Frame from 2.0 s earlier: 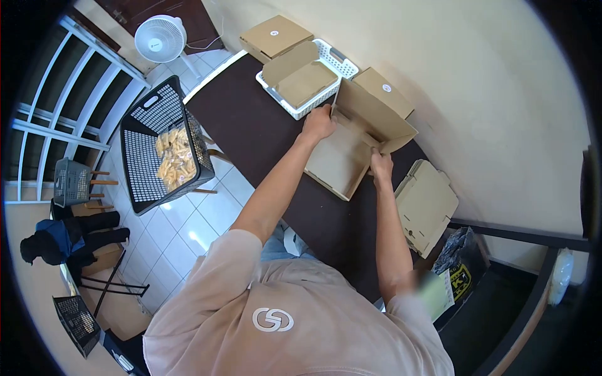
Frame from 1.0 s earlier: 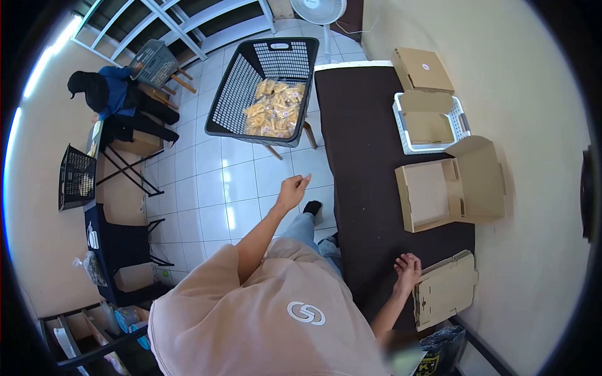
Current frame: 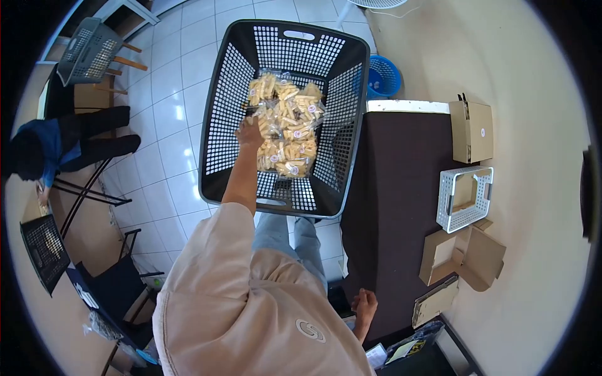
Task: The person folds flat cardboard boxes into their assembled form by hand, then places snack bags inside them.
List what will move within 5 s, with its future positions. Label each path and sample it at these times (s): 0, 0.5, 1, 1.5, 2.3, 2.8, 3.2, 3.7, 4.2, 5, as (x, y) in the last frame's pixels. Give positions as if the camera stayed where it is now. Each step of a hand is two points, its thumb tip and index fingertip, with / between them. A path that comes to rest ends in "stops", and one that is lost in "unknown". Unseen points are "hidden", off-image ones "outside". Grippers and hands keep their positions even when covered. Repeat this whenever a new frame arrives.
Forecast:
clear bag of yellow snack sticks: (264, 121) (312, 151) (398, 254) (409, 269) (450, 283) (438, 306) (436, 295) (440, 278) (452, 276) (440, 246)
left hand: (261, 135)/(256, 116) (283, 148)/(302, 145) (406, 210)/(409, 201) (424, 218)/(419, 233) (466, 242)/(452, 248) (452, 284)/(443, 283) (452, 273)/(442, 272) (451, 248)/(438, 254) (459, 249)/(453, 253) (337, 215)/(334, 208)
right hand: (364, 289)/(361, 292) (373, 231)/(375, 222) (409, 244)/(409, 240) (417, 257)/(417, 255) (438, 283)/(449, 265) (445, 293)/(443, 289) (445, 280)/(440, 278) (444, 281)/(440, 283) (446, 282)/(448, 271) (439, 243)/(445, 248)

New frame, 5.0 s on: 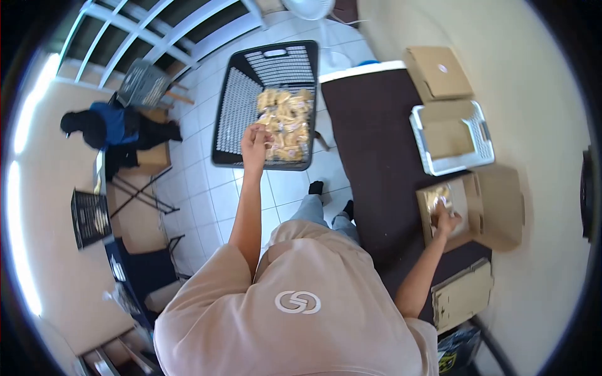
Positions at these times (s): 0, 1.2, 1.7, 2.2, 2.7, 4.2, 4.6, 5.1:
clear bag of yellow snack sticks: hidden (265, 142) (257, 110) (282, 80) (347, 130) (360, 176) (359, 185) (337, 207)
left hand: (263, 128)/(264, 127) (259, 139)/(265, 150) (258, 114)/(256, 117) (275, 114)/(274, 104) (336, 137)/(335, 122) (355, 143)/(357, 146) (361, 161)/(361, 161) (359, 176)/(348, 185)
right hand: (440, 201)/(454, 213) (403, 271)/(407, 273) (344, 175)/(350, 177) (289, 89)/(303, 74) (346, 137)/(353, 122) (358, 185)/(365, 170) (355, 193)/(363, 181) (358, 195)/(355, 199)

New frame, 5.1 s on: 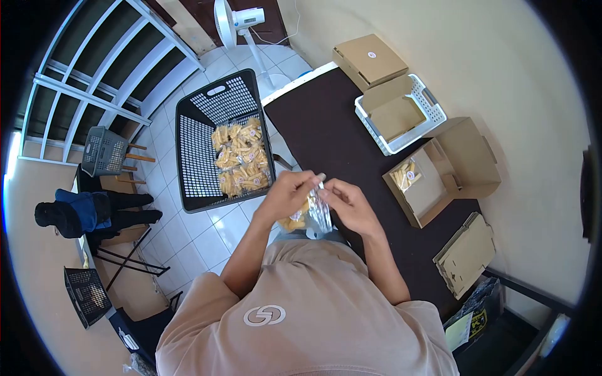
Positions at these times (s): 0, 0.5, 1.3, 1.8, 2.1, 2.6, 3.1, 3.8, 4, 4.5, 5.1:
clear bag of yellow snack sticks: (306, 211) (308, 207) (413, 178) (425, 179) (424, 165) (421, 162) (426, 166) stops
clear bag of yellow snack sticks: hidden hidden hidden hidden hidden (254, 179) (254, 179) (243, 154) (223, 120) (271, 97) (321, 109)
left hand: (316, 176)/(309, 187) (315, 170)/(312, 183) (311, 152)/(319, 153) (261, 165)/(263, 164) (244, 165)/(246, 163) (211, 171)/(212, 170) (227, 170)/(224, 169) (241, 157)/(242, 158) (220, 128)/(224, 120) (272, 127)/(265, 104) (323, 139)/(307, 107)
right hand: (321, 194)/(320, 198) (321, 195)/(327, 202) (413, 179)/(421, 172) (434, 183)/(430, 184) (416, 169)/(409, 171) (416, 167)/(425, 166) (426, 192)/(429, 190) (324, 170)/(326, 173) (255, 120)/(265, 109) (264, 106)/(275, 89) (322, 116)/(323, 99)

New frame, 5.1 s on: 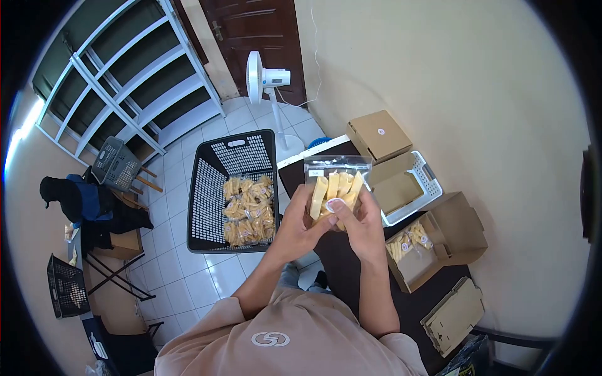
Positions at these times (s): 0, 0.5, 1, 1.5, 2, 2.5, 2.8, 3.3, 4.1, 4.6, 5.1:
clear bag of yellow snack sticks: (336, 191) (329, 212) (313, 262) (317, 263) (332, 253) (347, 255) (346, 258) (378, 252) (417, 262) (417, 260) (423, 258)
left hand: (334, 214)/(324, 187) (310, 187)/(313, 190) (321, 238)/(315, 245) (325, 236)/(319, 244) (330, 225)/(324, 237) (353, 232)/(348, 242) (347, 238)/(347, 246) (346, 237)/(362, 243) (266, 231)/(272, 233) (223, 222)/(229, 223) (224, 217)/(227, 218)
right hand: (336, 198)/(338, 183) (325, 222)/(328, 203) (329, 253)/(323, 249) (328, 248)/(328, 255) (342, 258)/(341, 266) (360, 259)/(359, 268) (364, 261)/(363, 266) (387, 259)/(384, 250) (426, 256)/(419, 253) (422, 260)/(421, 255) (414, 259)/(422, 258)

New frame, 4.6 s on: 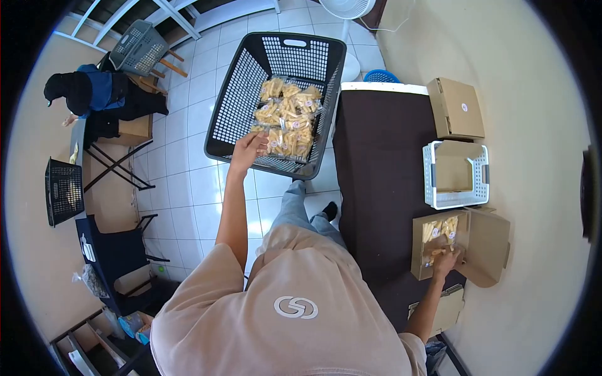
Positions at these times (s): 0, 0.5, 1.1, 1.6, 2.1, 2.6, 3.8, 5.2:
clear bag of yellow snack sticks: hidden (270, 135) (277, 139) (279, 120) (338, 160) (375, 204) (358, 232) (365, 205)
left hand: (261, 135)/(267, 137) (257, 123)/(260, 124) (279, 136)/(279, 128) (275, 118)/(270, 116) (317, 161)/(315, 144) (391, 186)/(390, 183) (382, 205)/(371, 210) (371, 168)/(367, 179)
right hand: (442, 254)/(444, 248) (435, 247)/(441, 250) (390, 267)/(389, 268) (375, 179)/(376, 179) (361, 149)/(358, 151) (399, 194)/(395, 192) (379, 213)/(374, 216) (393, 256)/(398, 250)

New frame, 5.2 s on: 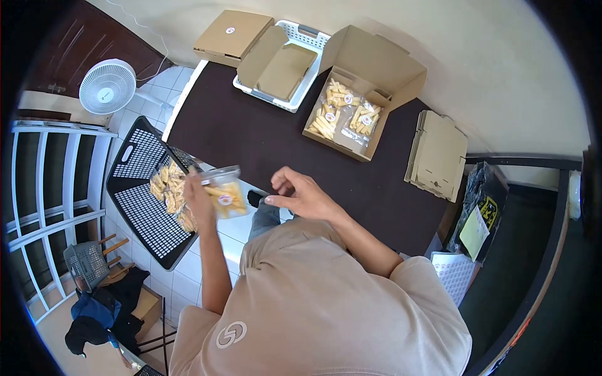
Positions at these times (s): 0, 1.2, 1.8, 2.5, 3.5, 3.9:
clear bag of yellow snack sticks: (222, 193) (356, 129) (360, 123) hidden hidden hidden
clear bag of yellow snack sticks: hidden hidden (155, 214) (165, 203) (125, 186) (107, 201)
left hand: (194, 173)/(203, 179) (178, 208)/(184, 210) (164, 229)/(168, 229) (175, 205)/(173, 204) (123, 175)/(124, 174) (102, 186)/(104, 184)
right hand: (270, 198)/(276, 185) (350, 136)/(355, 120) (348, 128)/(353, 119) (298, 230)/(302, 231) (173, 185)/(177, 180) (110, 188)/(110, 183)

